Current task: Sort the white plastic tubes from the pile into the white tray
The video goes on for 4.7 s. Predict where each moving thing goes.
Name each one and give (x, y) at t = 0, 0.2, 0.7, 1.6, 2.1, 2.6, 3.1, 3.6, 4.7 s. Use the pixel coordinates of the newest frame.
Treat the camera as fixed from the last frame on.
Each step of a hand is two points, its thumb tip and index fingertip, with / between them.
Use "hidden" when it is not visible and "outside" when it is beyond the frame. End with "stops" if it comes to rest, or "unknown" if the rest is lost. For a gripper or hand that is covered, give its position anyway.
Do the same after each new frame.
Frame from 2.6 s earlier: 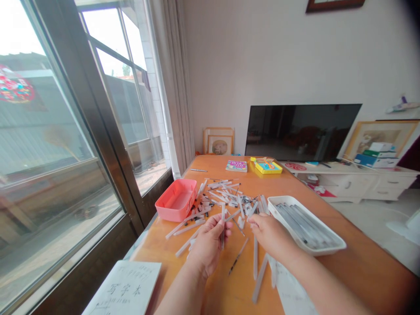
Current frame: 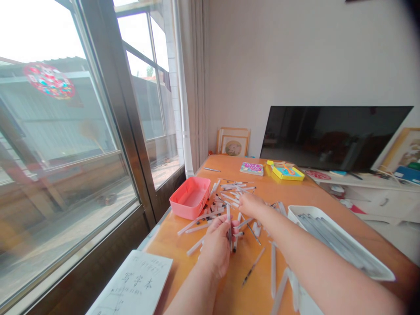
white plastic pen tube: (230, 227) (230, 227) (245, 236) (261, 244) (262, 246) (262, 251) (262, 249) (261, 248) (260, 245)
left hand: (232, 219)/(231, 218) (233, 219)/(232, 219) (248, 227)/(249, 228) (265, 242)/(268, 248) (267, 243)/(268, 249) (270, 246)/(270, 255) (269, 245)/(268, 253) (269, 245)/(267, 252) (269, 242)/(266, 250)
right hand: (238, 207)/(241, 205) (239, 207)/(242, 208) (268, 218)/(264, 219) (277, 229)/(272, 229) (278, 232)/(272, 232) (274, 234)/(276, 240) (271, 228)/(283, 244) (270, 227)/(285, 244) (269, 220)/(270, 234)

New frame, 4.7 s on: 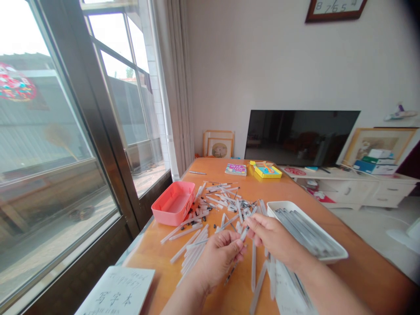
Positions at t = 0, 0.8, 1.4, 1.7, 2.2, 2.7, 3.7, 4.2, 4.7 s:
white plastic pen tube: (239, 244) (230, 217) (223, 222) (224, 223) (224, 225) (238, 215) (253, 202) (253, 201) (237, 217)
left hand: (245, 240)/(244, 247) (232, 226)/(235, 236) (219, 219)/(222, 222) (220, 220)/(224, 223) (220, 221)/(226, 224) (214, 216)/(217, 217) (240, 223)/(239, 226) (242, 221)/(241, 222) (217, 220)/(213, 214)
right hand: (246, 219)/(248, 232) (251, 211)/(249, 217) (241, 220)/(241, 232) (241, 220)/(242, 232) (243, 222)/(240, 229) (244, 221)/(241, 231) (262, 208)/(259, 217) (262, 207)/(259, 215) (245, 226)/(239, 232)

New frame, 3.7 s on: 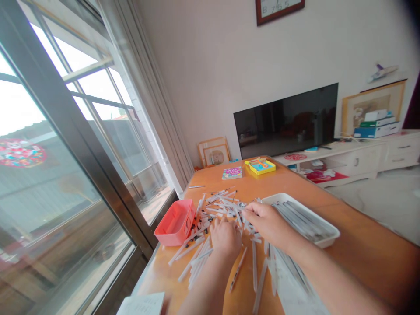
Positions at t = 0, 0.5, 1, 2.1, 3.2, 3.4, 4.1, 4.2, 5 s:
white plastic pen tube: (237, 207) (236, 206) (221, 226) (211, 256) (212, 258) (212, 259) (218, 249) (219, 245) (298, 200)
translucent pen cap: hidden hidden (204, 235) (195, 249) (199, 252) (200, 253) (204, 244) (205, 240) (287, 192)
left hand: (236, 229)/(237, 231) (239, 226)/(239, 227) (207, 232)/(206, 227) (192, 245)/(194, 246) (193, 247)/(196, 249) (197, 246)/(194, 247) (206, 247)/(201, 236) (207, 247)/(201, 236) (210, 250)/(206, 243)
right hand: (244, 211)/(245, 220) (244, 210)/(244, 218) (228, 233)/(226, 240) (220, 261)/(218, 265) (217, 265)/(213, 269) (217, 263)/(215, 266) (231, 254)/(230, 258) (232, 248)/(231, 252) (307, 208)/(308, 215)

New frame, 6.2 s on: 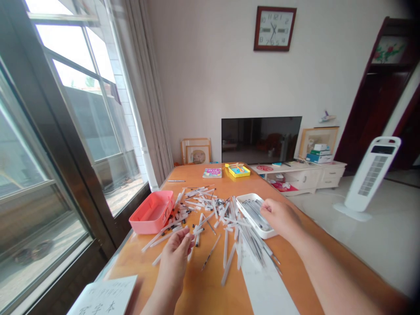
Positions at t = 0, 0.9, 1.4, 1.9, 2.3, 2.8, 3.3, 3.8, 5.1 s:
white plastic pen tube: (226, 248) (215, 253) (196, 247) (170, 242) (170, 239) (171, 237) (170, 243) (180, 246) (194, 246)
left hand: (193, 231)/(190, 229) (186, 233)/(187, 232) (200, 237)/(203, 237) (192, 238)/(190, 233) (189, 238)/(188, 233) (189, 238)/(188, 233) (191, 240)/(191, 235) (198, 246)/(200, 241) (208, 251)/(212, 248)
right hand: (263, 210)/(263, 215) (221, 241)/(225, 246) (206, 234)/(213, 243) (216, 223)/(216, 229) (215, 228)/(214, 229) (203, 223)/(205, 218) (203, 220)/(205, 216) (222, 223)/(223, 223) (214, 221)/(215, 224)

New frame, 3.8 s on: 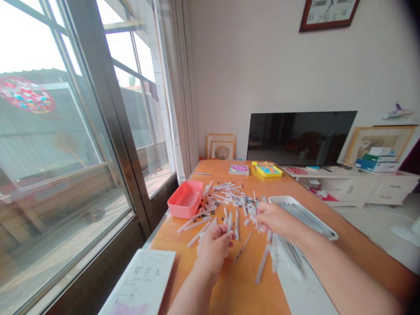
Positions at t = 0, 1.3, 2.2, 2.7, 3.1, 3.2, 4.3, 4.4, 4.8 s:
white plastic pen tube: (228, 233) (243, 238) (219, 227) (213, 225) (219, 225) (227, 230) (241, 235) stops
left hand: (232, 237)/(234, 233) (244, 244)/(247, 242) (225, 227)/(223, 224) (218, 226)/(219, 223) (224, 230)/(225, 225) (230, 235)/(233, 229) (240, 245)/(244, 244) stops
right hand: (256, 219)/(258, 220) (251, 216)/(251, 219) (239, 215)/(236, 216) (223, 219)/(223, 220) (227, 215)/(225, 215) (237, 213)/(235, 213) (254, 221)/(250, 224) stops

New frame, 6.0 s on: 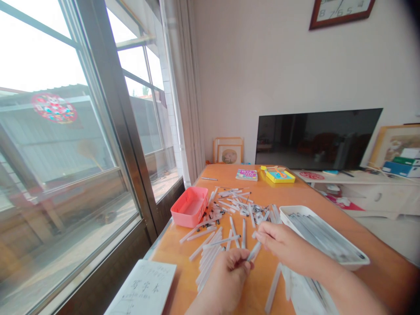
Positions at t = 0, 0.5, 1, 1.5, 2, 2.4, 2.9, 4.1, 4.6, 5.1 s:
white plastic pen tube: (250, 259) (250, 257) (250, 257) (250, 255) (251, 256) (251, 265) hidden (216, 242) (221, 242) (226, 243)
right hand: (255, 233)/(268, 246) (256, 231)/(267, 246) (256, 230)/(266, 244) (254, 228)/(261, 240) (254, 227)/(260, 241) (250, 228)/(257, 242) (258, 220)/(258, 231) (257, 237)/(252, 233) (254, 255)/(252, 254) (244, 272)/(240, 274)

